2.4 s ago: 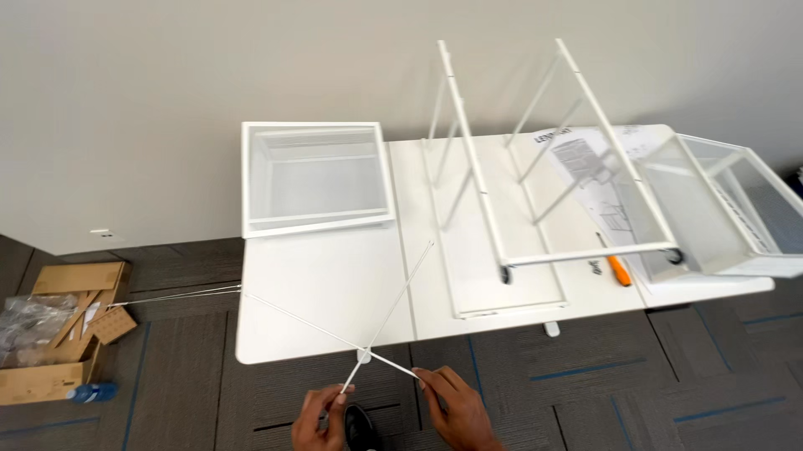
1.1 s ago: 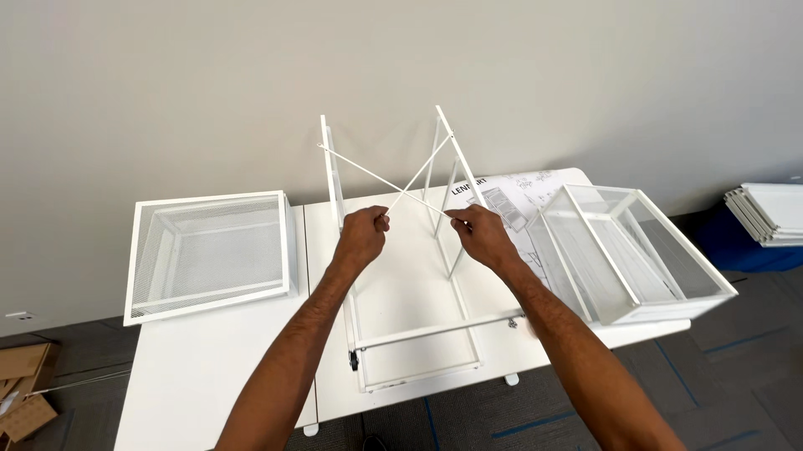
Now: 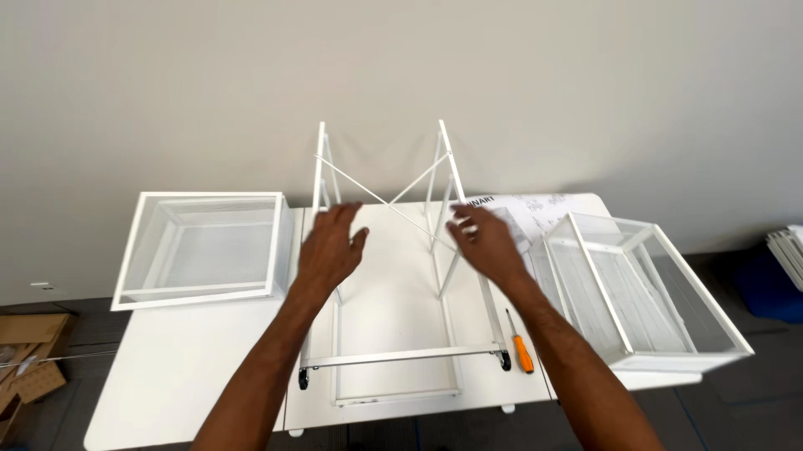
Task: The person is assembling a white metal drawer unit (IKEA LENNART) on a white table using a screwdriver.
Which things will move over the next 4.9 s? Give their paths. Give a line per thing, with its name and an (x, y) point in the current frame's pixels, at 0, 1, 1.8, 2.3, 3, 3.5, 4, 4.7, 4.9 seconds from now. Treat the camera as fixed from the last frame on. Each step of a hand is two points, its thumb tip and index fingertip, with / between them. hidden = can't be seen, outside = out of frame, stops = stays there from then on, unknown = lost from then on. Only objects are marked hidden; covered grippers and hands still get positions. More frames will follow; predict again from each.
orange-handled screwdriver: (519, 346) (525, 346) (530, 348) (561, 406) (555, 417) (546, 415) (580, 388) (523, 273) (510, 280)
small silver screw: hidden hidden hidden hidden (506, 390) (527, 390) (559, 351) (501, 227) (499, 234)
left hand: (365, 234)/(362, 210) (488, 377)/(487, 369) (483, 370)/(478, 371) (497, 373)/(496, 371) (499, 383)/(501, 383) (533, 389)/(532, 381) (552, 431)/(539, 401) (292, 299)/(300, 296) (273, 247)/(276, 239)
right hand: (451, 227)/(453, 210) (528, 367)/(529, 352) (528, 367)/(529, 346) (558, 416)/(550, 398) (551, 427)/(541, 408) (549, 425)/(534, 407) (582, 400)/(567, 376) (533, 287)/(522, 266) (518, 298)/(512, 274)

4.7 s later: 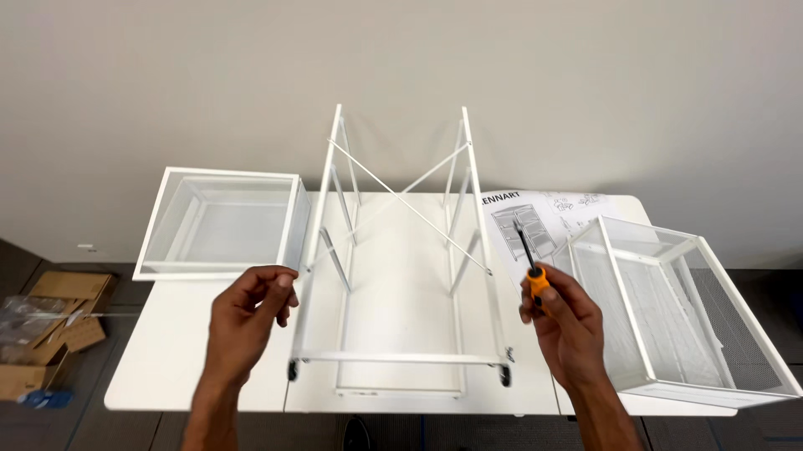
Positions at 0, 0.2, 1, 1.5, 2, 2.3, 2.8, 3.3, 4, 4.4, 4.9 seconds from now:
orange-handled screwdriver: (536, 276) (525, 283) (423, 282) (568, 319) (586, 303) (591, 299) (590, 280) (590, 258) (545, 246) (534, 248) (526, 249)
small silver screw: (517, 224) (515, 231) (371, 264) (530, 264) (537, 260) (541, 256) (528, 252) (515, 267) (498, 269) stops
left hand: (288, 281)/(297, 279) (279, 227)/(283, 219) (290, 256)/(296, 246) (406, 265)/(413, 260) (446, 222)/(435, 223) (448, 241)/(441, 228) (450, 242)/(443, 230) (447, 237)/(438, 229) stops
right hand: (547, 292)/(537, 267) (529, 302)/(526, 276) (432, 295)/(423, 277) (574, 335)/(575, 318) (598, 319)/(603, 304) (604, 318)/(609, 303) (624, 290)/(614, 280) (630, 239)/(622, 244) (553, 234)/(558, 226) (538, 238)/(543, 229) (528, 243)/(532, 232)

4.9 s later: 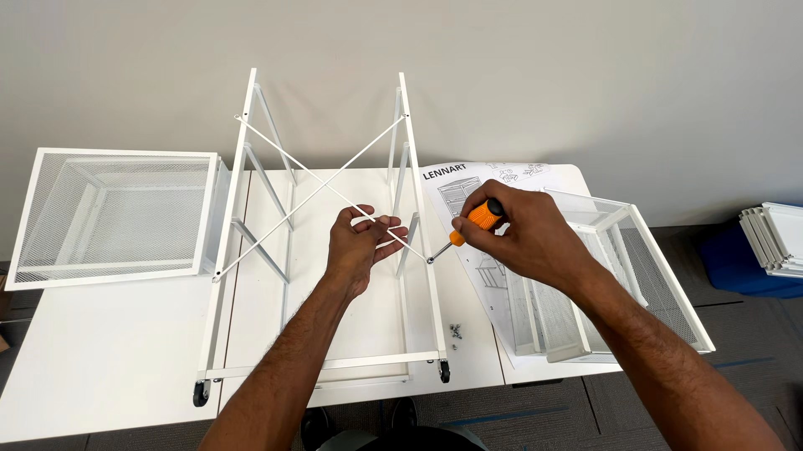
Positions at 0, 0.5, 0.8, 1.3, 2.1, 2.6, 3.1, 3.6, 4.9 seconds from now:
orange-handled screwdriver: (460, 236) (454, 236) (451, 231) (454, 235) (448, 232) (442, 232) (446, 239) (441, 240) (450, 233)
left hand: (383, 218)/(372, 211) (383, 218)/(372, 211) (383, 218)/(372, 211) (384, 219)/(372, 211) (384, 217)/(373, 208) (386, 218)/(373, 208) (388, 215)/(370, 207) (455, 255)/(436, 227) (450, 244)/(433, 175)
right hand: (462, 229)/(467, 215) (447, 235)/(453, 220) (435, 237)/(441, 223) (442, 223)/(462, 212) (436, 205)/(476, 208) (441, 214)/(437, 197) (419, 216)/(466, 208) (405, 204)/(471, 214) (429, 223)/(471, 197)

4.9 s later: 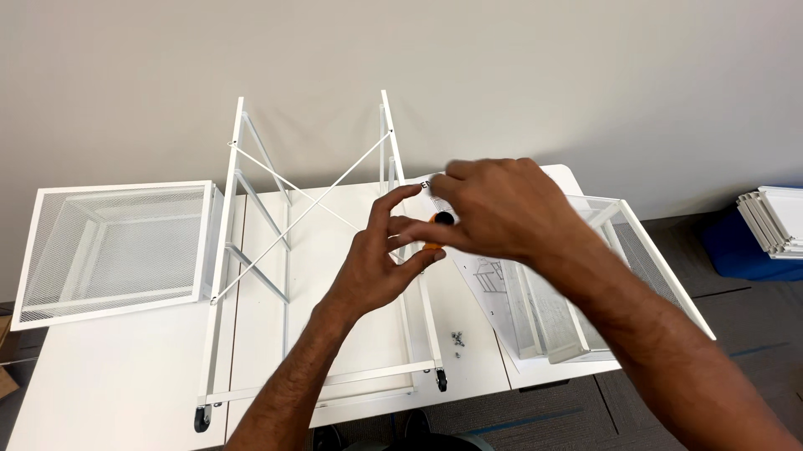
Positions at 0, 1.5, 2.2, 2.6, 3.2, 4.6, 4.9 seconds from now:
orange-handled screwdriver: (434, 243) (434, 247) (437, 237) (432, 238) (436, 224) (446, 245) (528, 261)
left hand: (436, 254)/(414, 188) (439, 263)/(426, 181) (441, 251)/(425, 178) (442, 253)/(423, 168) (441, 245)/(430, 170) (408, 257)/(401, 264) (457, 413)/(436, 445)
right hand: (412, 235)/(452, 207) (437, 240)/(451, 232) (420, 224)/(469, 213) (438, 230)/(452, 216) (437, 230)/(445, 219) (456, 247)/(445, 213) (574, 270)/(581, 262)

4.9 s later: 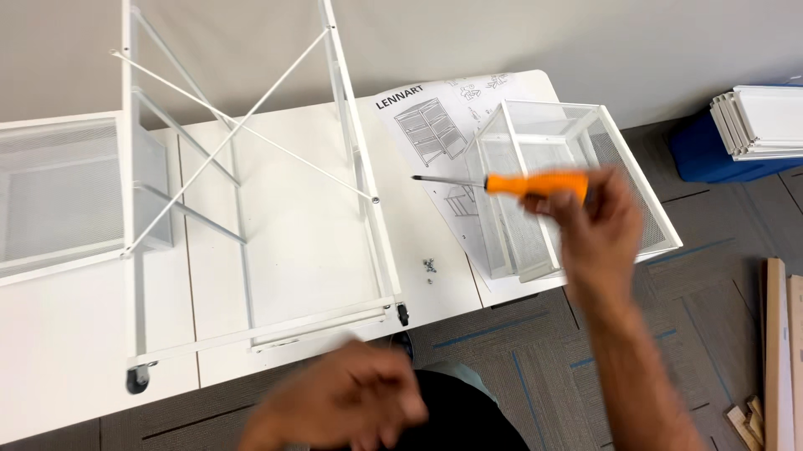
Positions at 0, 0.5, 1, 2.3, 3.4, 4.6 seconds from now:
orange-handled screwdriver: (494, 184) (488, 326) (498, 328) (313, 441) (407, 230) (274, 221)
small silver screw: (429, 281) (433, 300) (435, 314) outside (352, 239) (243, 229)
left hand: (416, 357)/(397, 388) (410, 300)/(427, 283) (434, 312)/(434, 305) outside (254, 357)/(265, 330) (157, 282)/(176, 273)
right hand: (545, 191)/(554, 181) (501, 339)/(500, 324) (519, 339)/(513, 327) outside/(329, 430) (442, 230)/(435, 203) (301, 218)/(311, 193)

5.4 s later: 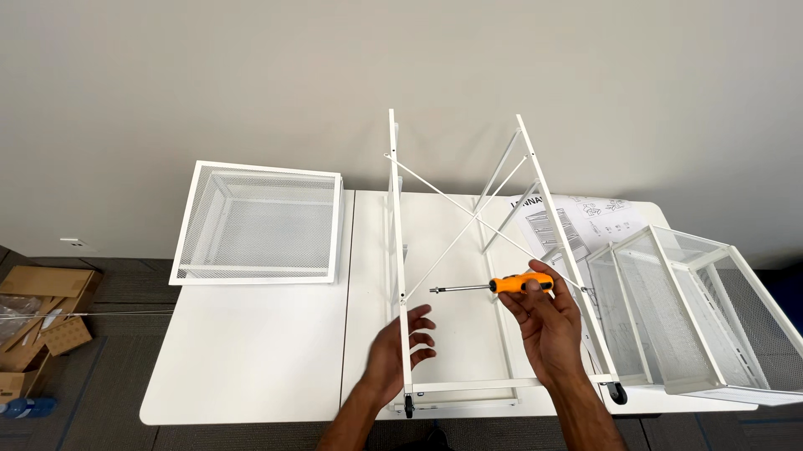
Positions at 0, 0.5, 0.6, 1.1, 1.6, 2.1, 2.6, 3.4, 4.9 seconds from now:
orange-handled screwdriver: (499, 286) (513, 291) (514, 292) (583, 280) (610, 269) (522, 248) (485, 237) (439, 257) (420, 278)
small silver screw: (435, 289) (449, 288) (457, 289) (525, 263) (548, 251) (449, 255) (418, 253) (407, 289) (401, 292)
left hand: (406, 318)/(430, 306) (347, 398)/(362, 401) (396, 420)/(410, 428) (526, 384)/(527, 375) (532, 253)/(497, 234) (439, 259)/(434, 253) (433, 253)/(446, 244) (448, 239)/(465, 237) (418, 268)/(440, 251)
right hand: (533, 284)/(532, 265) (548, 294)/(546, 279) (546, 294)/(542, 279) (615, 287)/(611, 275) (645, 277)/(639, 265) (566, 246)/(566, 227) (520, 229)/(524, 210) (453, 253)/(448, 208) (431, 275)/(419, 235)

